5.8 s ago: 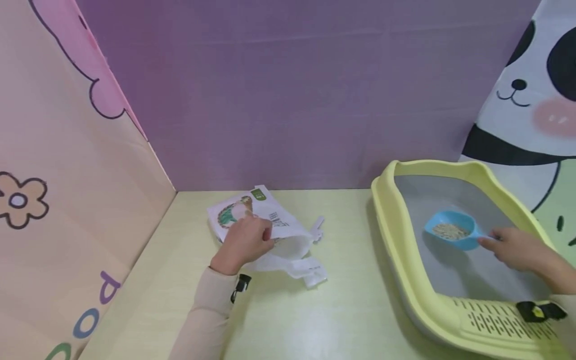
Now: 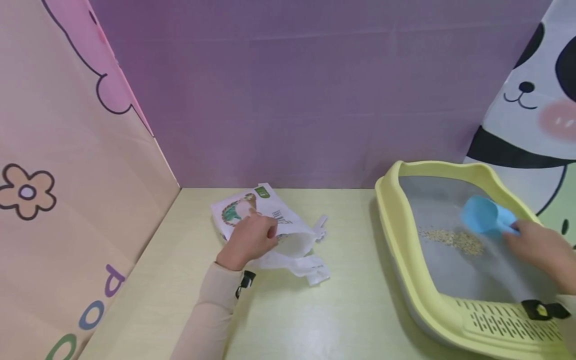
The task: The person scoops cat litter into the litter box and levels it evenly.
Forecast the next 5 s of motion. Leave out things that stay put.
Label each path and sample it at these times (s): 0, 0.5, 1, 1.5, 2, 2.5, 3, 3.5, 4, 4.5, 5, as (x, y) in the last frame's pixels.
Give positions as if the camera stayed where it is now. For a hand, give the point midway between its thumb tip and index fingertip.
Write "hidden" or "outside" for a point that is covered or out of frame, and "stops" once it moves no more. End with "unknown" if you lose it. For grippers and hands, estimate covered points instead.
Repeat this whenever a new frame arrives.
blue plastic scoop: hidden (461, 186) (404, 182) (345, 224) (318, 255) (305, 256) (305, 254) (306, 256) (304, 254) (300, 251) (298, 248)

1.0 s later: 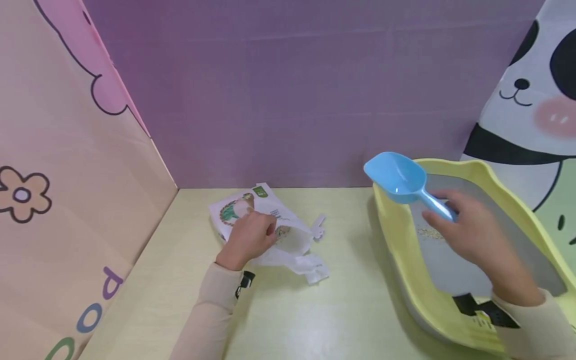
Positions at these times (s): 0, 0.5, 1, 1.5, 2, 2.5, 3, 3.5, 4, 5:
blue plastic scoop: (401, 180) (343, 223) (317, 254) (304, 255) (304, 254) (305, 255) (303, 254) (299, 250) (297, 247) (294, 244)
right hand: (427, 205) (373, 239) (345, 263) (330, 266) (324, 254) (320, 253) (316, 251) (312, 248) stops

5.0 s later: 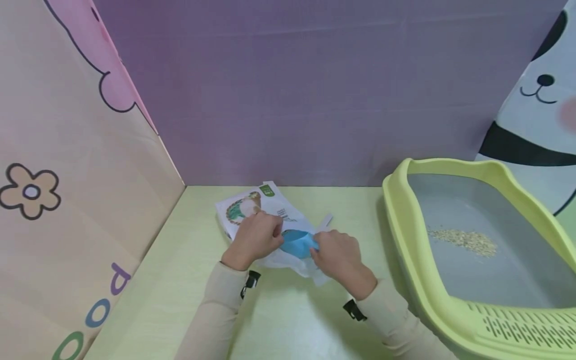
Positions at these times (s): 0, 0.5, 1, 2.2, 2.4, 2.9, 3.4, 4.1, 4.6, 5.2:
right hand: (315, 250) (314, 253) (314, 252) (311, 248) (311, 248) (310, 248) (311, 250) (312, 257) (312, 259) (319, 266)

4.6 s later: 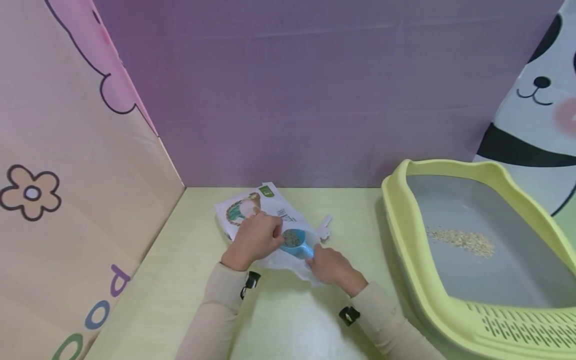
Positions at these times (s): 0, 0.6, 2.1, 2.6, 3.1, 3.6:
blue plastic scoop: (298, 243) (299, 246) (316, 252) (329, 260) (363, 244) (404, 227)
right hand: (312, 260) (319, 267) (350, 280) (368, 284) (402, 268) (440, 251)

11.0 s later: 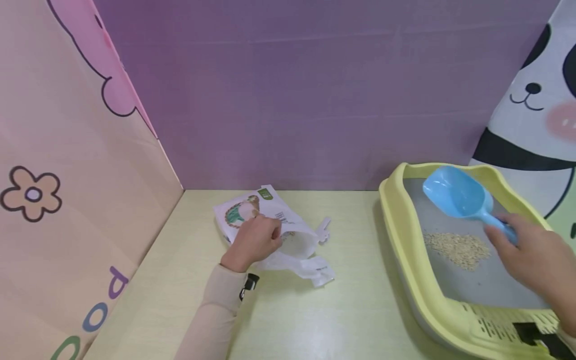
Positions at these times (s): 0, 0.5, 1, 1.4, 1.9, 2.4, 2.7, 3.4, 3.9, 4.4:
blue plastic scoop: (461, 196) (406, 198) (359, 219) (334, 240) (320, 257) (313, 256) (309, 254) (306, 251) (302, 248) (296, 244)
right hand: (491, 224) (437, 226) (389, 244) (364, 260) (350, 277) (335, 268) (329, 264) (325, 266) (322, 262) (314, 254)

